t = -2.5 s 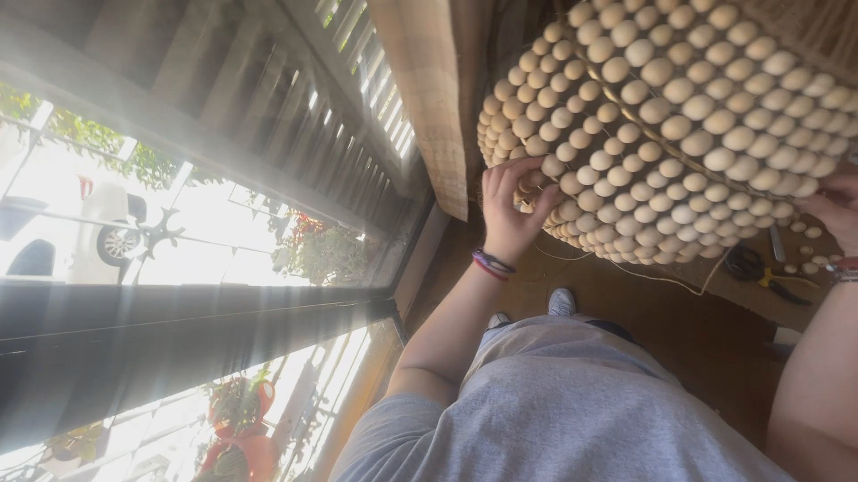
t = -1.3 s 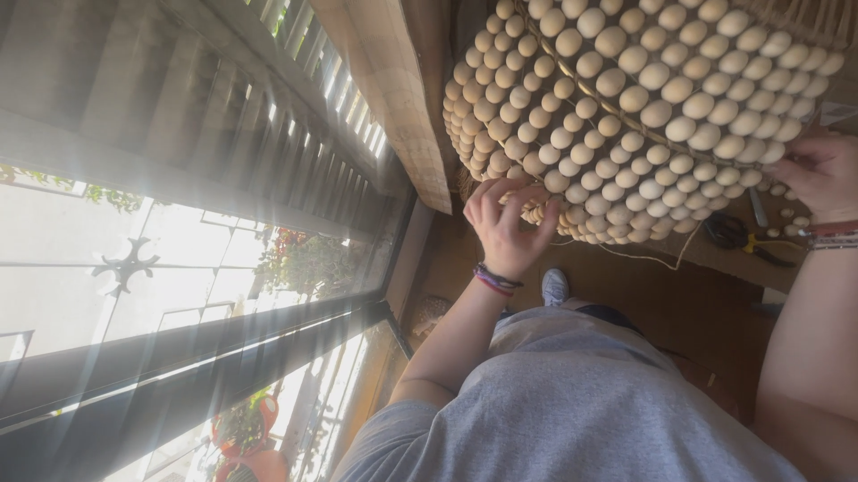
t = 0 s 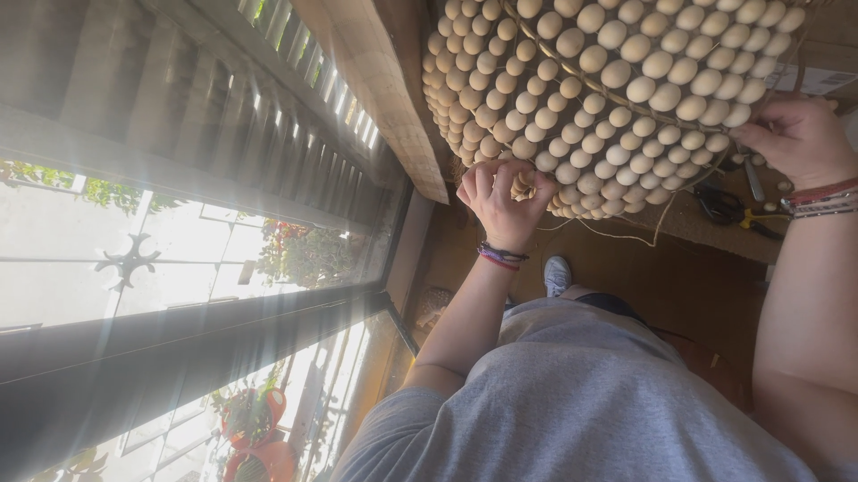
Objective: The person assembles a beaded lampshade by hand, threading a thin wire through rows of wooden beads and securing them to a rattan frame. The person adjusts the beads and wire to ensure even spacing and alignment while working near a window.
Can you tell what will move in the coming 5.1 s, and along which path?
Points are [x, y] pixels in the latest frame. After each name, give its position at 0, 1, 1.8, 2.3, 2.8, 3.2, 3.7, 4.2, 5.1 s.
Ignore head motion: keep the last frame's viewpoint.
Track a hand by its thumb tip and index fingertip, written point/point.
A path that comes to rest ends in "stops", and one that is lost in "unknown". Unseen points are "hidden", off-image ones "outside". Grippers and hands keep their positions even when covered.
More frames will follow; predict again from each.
left hand: [531, 173]/[528, 173] [530, 170]/[527, 170] [550, 178]/[545, 175] [621, 128]/[602, 115] [593, 118]/[591, 116] [602, 119]/[592, 117] [625, 140]/[610, 142] [593, 146]/[590, 151] [604, 158]/[604, 112]
right hand: [730, 125]/[735, 129] [724, 122]/[732, 127] [721, 120]/[724, 126] [721, 140]/[721, 139] [714, 141]/[723, 144] [714, 142]/[714, 135] [697, 156]/[701, 151] stops

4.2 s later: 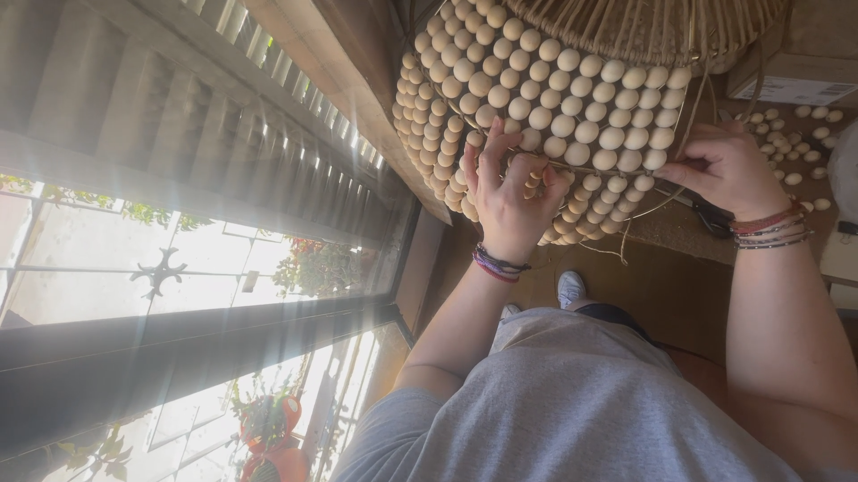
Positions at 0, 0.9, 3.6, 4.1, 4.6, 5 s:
beaded lampshade with gold wire frame: [570, 100] [570, 96] [590, 95] [572, 103] [569, 110] [554, 110]
left hand: [546, 165]/[541, 169] [557, 176]/[552, 135] [440, 122]/[417, 81] [506, 159]/[493, 125] [603, 183]/[612, 152] [596, 183]/[603, 119]
right hand: [657, 175]/[673, 174] [662, 172]/[675, 171] [734, 81]/[736, 79] [711, 90]/[714, 85] [698, 112]/[701, 104] [677, 105]/[684, 105]

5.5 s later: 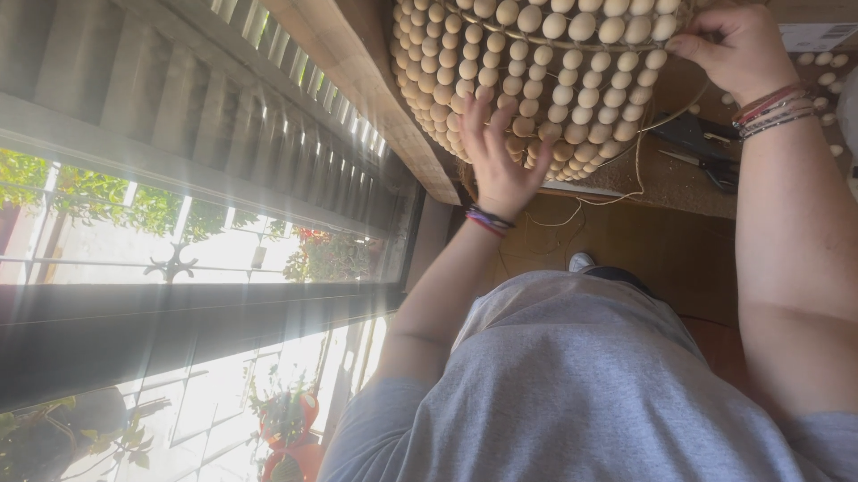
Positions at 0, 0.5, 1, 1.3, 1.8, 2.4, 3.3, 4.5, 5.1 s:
beaded lampshade with gold wire frame: [547, 64] [532, 64] [530, 57] [551, 49] [574, 56] [564, 68] [552, 71] [516, 65] [505, 62]
left hand: [542, 133]/[511, 105] [537, 126]/[512, 112] [505, 105]/[486, 81] [469, 103]/[434, 81] [471, 86]/[454, 66] [425, 121]/[408, 98] [484, 149]/[468, 127] [537, 159]/[523, 144] [529, 163]/[514, 156]
right hand: [663, 43]/[674, 45] [646, 43]/[666, 52] [647, 40]/[662, 44] [689, 36]/[698, 37] [726, 50]/[731, 45] [722, 21]/[734, 16] [704, 10]/[699, 1] [567, 42]/[597, 55] [548, 48]/[576, 59]

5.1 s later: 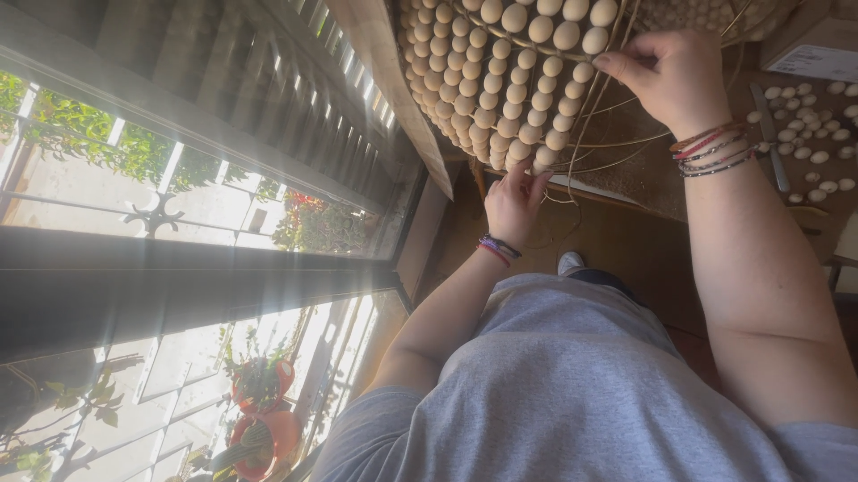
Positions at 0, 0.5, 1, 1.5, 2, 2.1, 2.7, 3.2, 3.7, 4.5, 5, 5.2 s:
beaded lampshade with gold wire frame: [543, 64] [549, 59] [555, 43] [563, 36] outside outside outside outside outside outside outside outside
clear plastic bag of small wooden beads: [711, 16] [711, 16] [711, 16] [711, 16] [711, 16] [711, 16] [711, 16] [711, 16] [711, 16] [711, 16] outside outside
left hand: [550, 175]/[535, 164] [576, 160]/[572, 120] [583, 134]/[551, 91] [554, 138]/[556, 118] outside outside outside [708, 81]/[672, 96] [744, 81]/[685, 109] [721, 69]/[674, 100] [716, 33]/[683, 57] [720, 35]/[674, 60]
right hand: [593, 58]/[621, 75] [588, 70]/[612, 82] [575, 79]/[602, 92] [578, 82]/[608, 98] [605, 89]/[621, 93] [602, 97]/[622, 95] outside outside outside outside outside outside

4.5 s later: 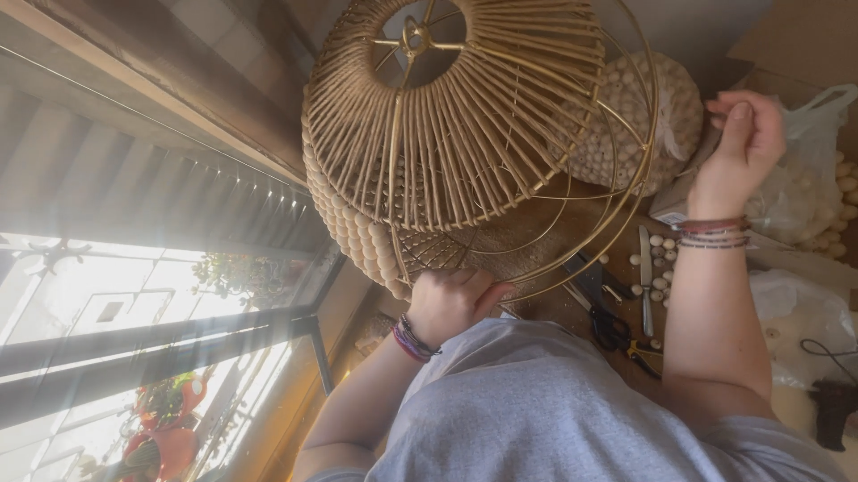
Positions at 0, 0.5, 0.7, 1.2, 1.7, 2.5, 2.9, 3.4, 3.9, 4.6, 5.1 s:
beaded lampshade with gold wire frame: [472, 147] [478, 120] [480, 120] [487, 109] [511, 128] [506, 160] [492, 166] [478, 150] [476, 140] [496, 119] [495, 101]
clear plastic bag of small wooden beads: [633, 123] [623, 120] [623, 115] [620, 122] [616, 127] [625, 117] [625, 116] [627, 118] [626, 131] [650, 112] [653, 114]
left hand: [511, 288]/[479, 297] [511, 256]/[487, 265] [515, 258]/[482, 264] [513, 246]/[477, 256] [546, 266]/[522, 271] [562, 296]/[527, 295] [551, 294]/[523, 293] [543, 281]/[511, 289] [534, 275]/[513, 277] [542, 254]/[506, 272] [560, 217]/[524, 236]
right hand: [727, 106]/[711, 104] [622, 137]/[636, 120] [659, 118]/[653, 115] [652, 115]/[660, 113] [614, 147]/[622, 121] [627, 163]/[633, 125] [624, 168]/[625, 128] [609, 183]/[610, 130] [565, 140]/[565, 122] [607, 119]/[603, 114] [627, 110]/[630, 107]

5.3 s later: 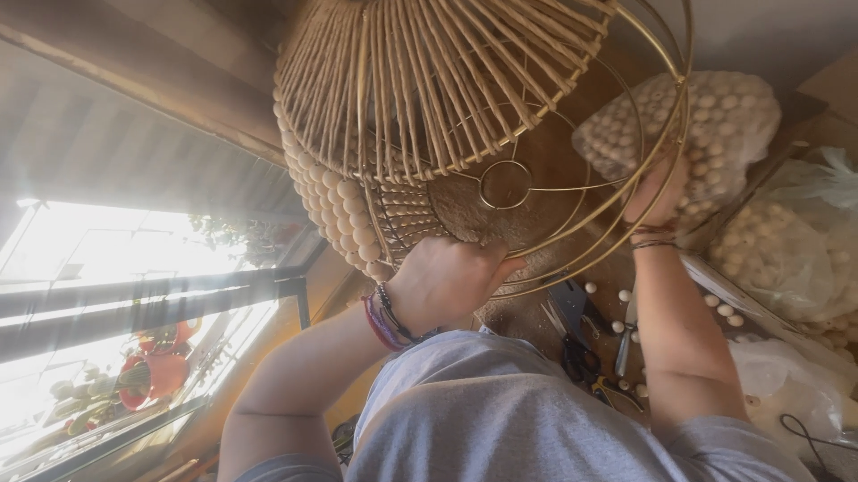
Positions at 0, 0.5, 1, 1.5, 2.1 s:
beaded lampshade with gold wire frame: [476, 123] [503, 156] [500, 164] [500, 164] [488, 174]
clear plastic bag of small wooden beads: [684, 141] [676, 150] [660, 157] [652, 152] [651, 163]
left hand: [523, 266]/[482, 273] [546, 327]/[516, 325] [527, 324]/[564, 305] [528, 322]/[562, 303] [535, 338]/[568, 303]
right hand: [646, 155]/[647, 147] [627, 215]/[638, 182] [678, 128]/[713, 99] [666, 146]/[692, 108] [655, 219]/[675, 184]

